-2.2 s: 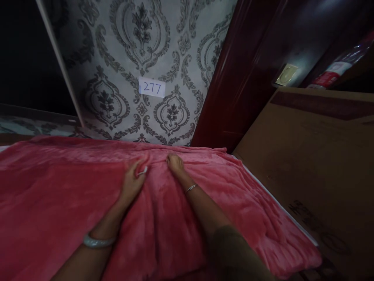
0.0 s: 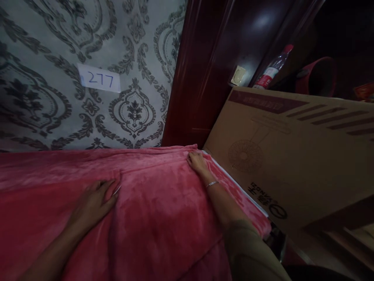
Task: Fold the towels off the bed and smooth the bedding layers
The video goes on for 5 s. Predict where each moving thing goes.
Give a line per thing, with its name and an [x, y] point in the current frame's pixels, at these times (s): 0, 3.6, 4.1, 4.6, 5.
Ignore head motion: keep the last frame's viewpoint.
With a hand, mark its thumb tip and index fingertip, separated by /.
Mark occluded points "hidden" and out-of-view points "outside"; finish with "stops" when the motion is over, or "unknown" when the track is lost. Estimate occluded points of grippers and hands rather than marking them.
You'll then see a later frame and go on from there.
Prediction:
pink plush towel: [114, 225] [117, 221] [116, 222] [116, 222] [112, 236]
right hand: [189, 160]/[187, 160] [222, 181]/[220, 181] [194, 157]/[190, 155] [193, 157]/[192, 153] [186, 164]/[189, 159]

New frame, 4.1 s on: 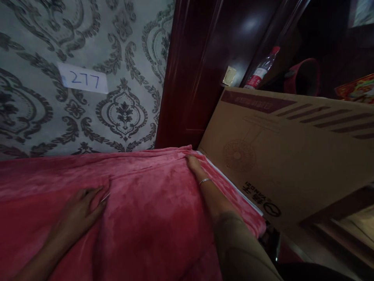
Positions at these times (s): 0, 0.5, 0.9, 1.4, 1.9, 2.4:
pink plush towel: [105, 233] [105, 233] [101, 249] [87, 264] [74, 273] [63, 276]
left hand: [105, 198]/[105, 186] [105, 199]/[106, 188] [105, 201]/[105, 187] [109, 199]/[106, 186] [108, 199]/[104, 188] [116, 202]/[107, 189]
right hand: [188, 159]/[184, 157] [188, 159]/[186, 155] [180, 166]/[184, 161] [171, 187]/[170, 177] [153, 266]/[151, 234] [157, 262]/[154, 234]

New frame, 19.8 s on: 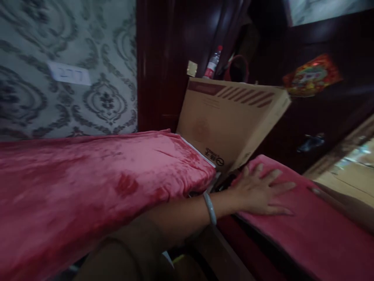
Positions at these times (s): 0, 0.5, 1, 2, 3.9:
pink plush towel: [313, 222] [280, 206] stops
left hand: [291, 212]/[294, 183] [193, 200]/[199, 182] [47, 207]/[47, 193] outside unknown

